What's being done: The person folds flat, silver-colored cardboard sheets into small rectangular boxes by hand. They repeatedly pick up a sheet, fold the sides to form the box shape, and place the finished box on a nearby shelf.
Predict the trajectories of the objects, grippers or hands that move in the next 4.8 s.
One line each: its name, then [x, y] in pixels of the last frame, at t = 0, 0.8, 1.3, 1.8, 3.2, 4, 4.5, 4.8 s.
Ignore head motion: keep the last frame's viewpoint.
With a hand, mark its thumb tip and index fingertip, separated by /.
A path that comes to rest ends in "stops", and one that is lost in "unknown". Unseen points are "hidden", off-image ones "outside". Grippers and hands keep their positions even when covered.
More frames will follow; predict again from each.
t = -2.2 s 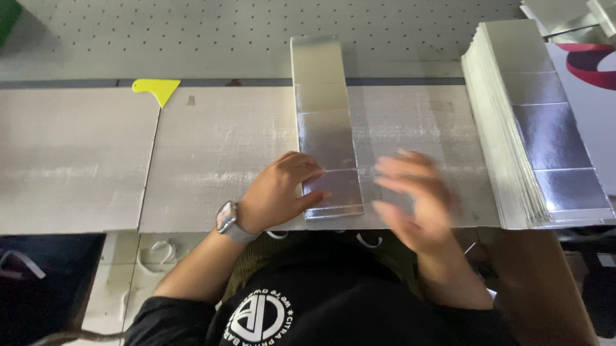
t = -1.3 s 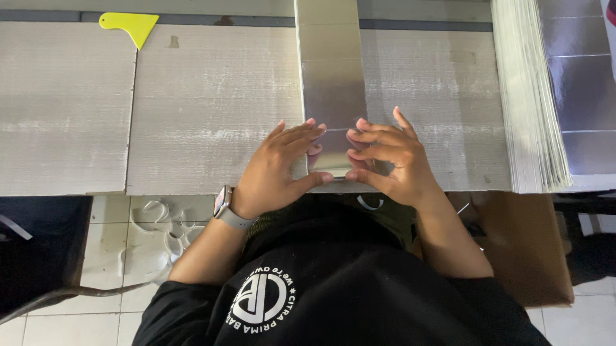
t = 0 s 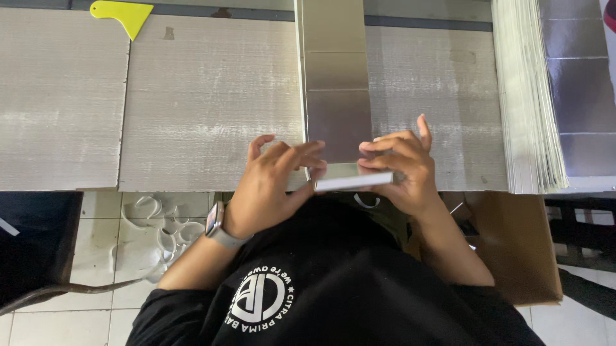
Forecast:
silver creased cardboard sheet: [338, 101] [342, 129] [357, 132] [363, 143] [222, 84] [212, 82] [224, 85] [214, 89]
left hand: [327, 193]/[321, 143] [318, 255]/[335, 193] [324, 179]/[311, 175] [324, 207]/[319, 157] [347, 175]/[357, 182] [347, 181]/[356, 185] [352, 190]/[362, 193] [345, 184]/[360, 189]
right hand: [355, 183]/[362, 165] [352, 199]/[361, 151] [362, 165]/[365, 164] [367, 184]/[375, 169] [366, 187]/[369, 180] [368, 179]/[368, 181] [374, 175]/[374, 179] [374, 190]/[376, 190]

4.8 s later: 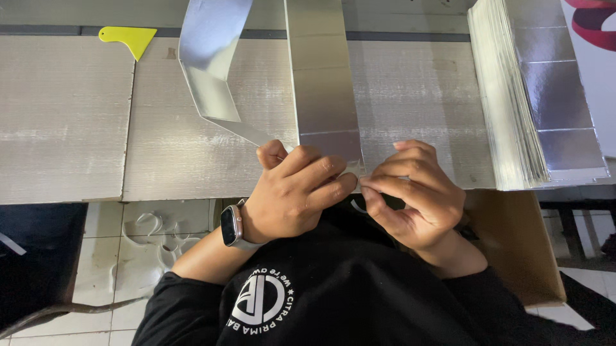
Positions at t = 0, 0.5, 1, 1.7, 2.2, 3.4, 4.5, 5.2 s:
silver creased cardboard sheet: [212, 94] [203, 93] [227, 115] [242, 122] [295, 191] [346, 195] [347, 189] [348, 190]
white tape backing strip: hidden hidden [312, 208] [337, 222] hidden hidden hidden hidden
left hand: [334, 181]/[349, 187] [337, 180]/[353, 184] [212, 189]/[176, 187] [319, 213]/[209, 195] [206, 336]/[113, 169] [323, 280]/[319, 139] [326, 258]/[337, 147] [327, 261]/[338, 148]
right hand: [362, 186]/[364, 187] [358, 181]/[367, 184] [351, 217]/[360, 220] [345, 248]/[336, 234] [409, 202]/[412, 151] [373, 263]/[373, 194] [354, 256]/[357, 195] [354, 257]/[352, 196]

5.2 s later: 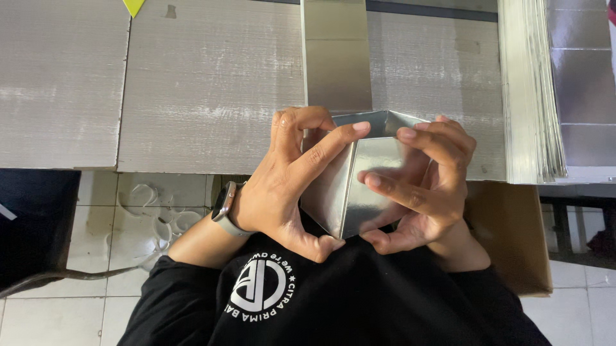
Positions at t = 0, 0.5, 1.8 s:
silver creased cardboard sheet: [366, 173] [367, 173] [376, 233]
left hand: [340, 247]/[359, 126] [342, 247]/[360, 129] [348, 200]/[366, 196]
right hand: [366, 243]/[368, 179] [364, 239]/[364, 179] [405, 209]/[409, 197]

